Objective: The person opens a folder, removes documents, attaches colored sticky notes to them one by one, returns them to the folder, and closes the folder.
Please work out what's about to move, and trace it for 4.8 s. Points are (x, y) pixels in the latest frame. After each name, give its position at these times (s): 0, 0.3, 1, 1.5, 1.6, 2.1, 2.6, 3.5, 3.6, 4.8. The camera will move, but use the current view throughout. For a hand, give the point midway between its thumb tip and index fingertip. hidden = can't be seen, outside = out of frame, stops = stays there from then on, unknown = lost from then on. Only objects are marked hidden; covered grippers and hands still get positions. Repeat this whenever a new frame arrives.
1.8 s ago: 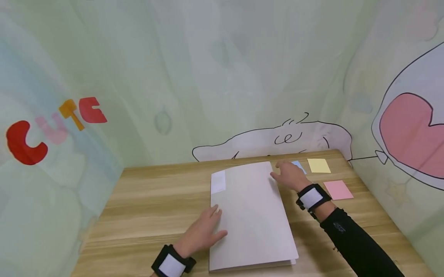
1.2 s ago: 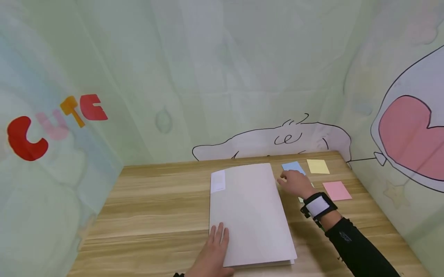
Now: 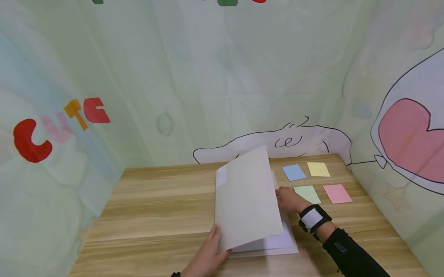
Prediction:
white folder with metal clip: (246, 205) (242, 204) (223, 205) (220, 204) (219, 204) stops
left hand: (217, 235) (216, 233) (207, 230) (195, 229) (190, 227) (156, 214) (135, 216) (161, 226) (167, 223) (214, 202)

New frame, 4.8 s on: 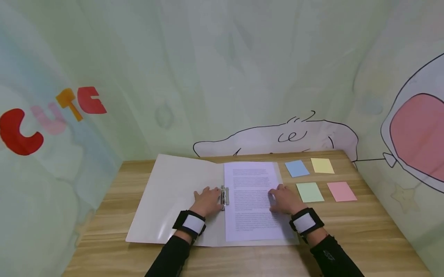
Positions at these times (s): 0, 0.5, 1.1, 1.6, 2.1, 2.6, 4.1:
left hand: (214, 198) (215, 200) (215, 202) (215, 203) (214, 202) (212, 199) (214, 177)

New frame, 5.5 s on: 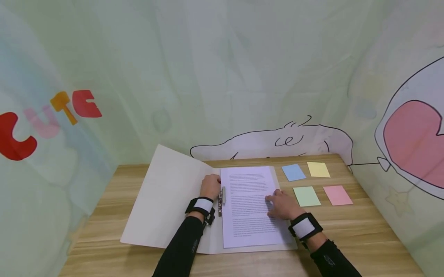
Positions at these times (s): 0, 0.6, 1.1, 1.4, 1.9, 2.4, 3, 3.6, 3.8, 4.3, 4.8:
white folder with metal clip: (214, 205) (214, 207) (214, 206) (214, 206) (214, 206) (214, 207) (215, 206) (214, 202) (213, 201) (209, 202) (199, 202)
left hand: (212, 182) (212, 191) (215, 222) (217, 238) (204, 261) (189, 251) (191, 233) (191, 226) (189, 226) (181, 226) (168, 226)

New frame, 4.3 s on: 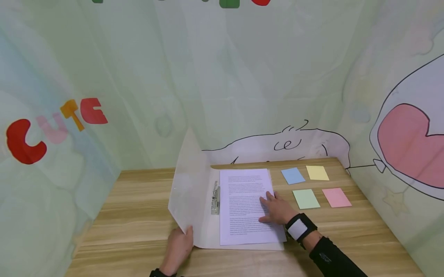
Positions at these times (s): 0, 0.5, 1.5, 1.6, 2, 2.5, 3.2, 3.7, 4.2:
white folder with metal clip: (210, 204) (201, 204) (172, 205) (169, 205) (158, 204) (149, 204) (138, 204) (132, 204) (130, 204)
left hand: (183, 228) (170, 228) (140, 228) (136, 228) (123, 227) (111, 228) (97, 231) (91, 229) (88, 229)

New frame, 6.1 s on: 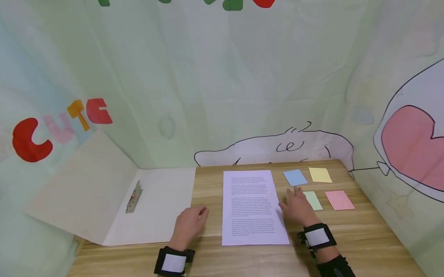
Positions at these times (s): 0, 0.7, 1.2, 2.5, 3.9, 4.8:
green sticky note pad: (312, 200) (312, 200) (304, 198) (276, 195) (235, 202) (235, 205)
left hand: (200, 210) (206, 206) (210, 209) (227, 211) (223, 190) (225, 190)
right hand: (275, 195) (294, 204) (295, 203) (275, 199) (225, 209) (230, 202)

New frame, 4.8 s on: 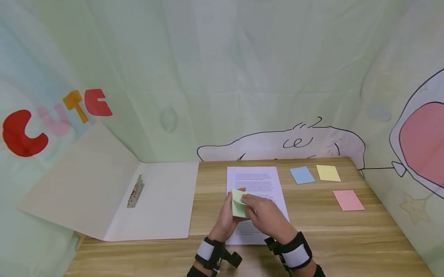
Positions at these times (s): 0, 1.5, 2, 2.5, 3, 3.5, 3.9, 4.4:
green sticky note pad: (240, 205) (241, 211) (234, 213) (209, 231) (198, 251) (185, 259) stops
single green sticky note: (240, 197) (252, 194) (255, 192) (253, 194) (254, 195) (253, 196) (252, 197) (251, 202)
left hand: (229, 189) (234, 198) (228, 201) (206, 216) (193, 236) (180, 245) (180, 248) (182, 239)
right hand: (235, 202) (248, 195) (251, 195) (248, 197) (249, 198) (247, 198) (246, 200) (246, 204)

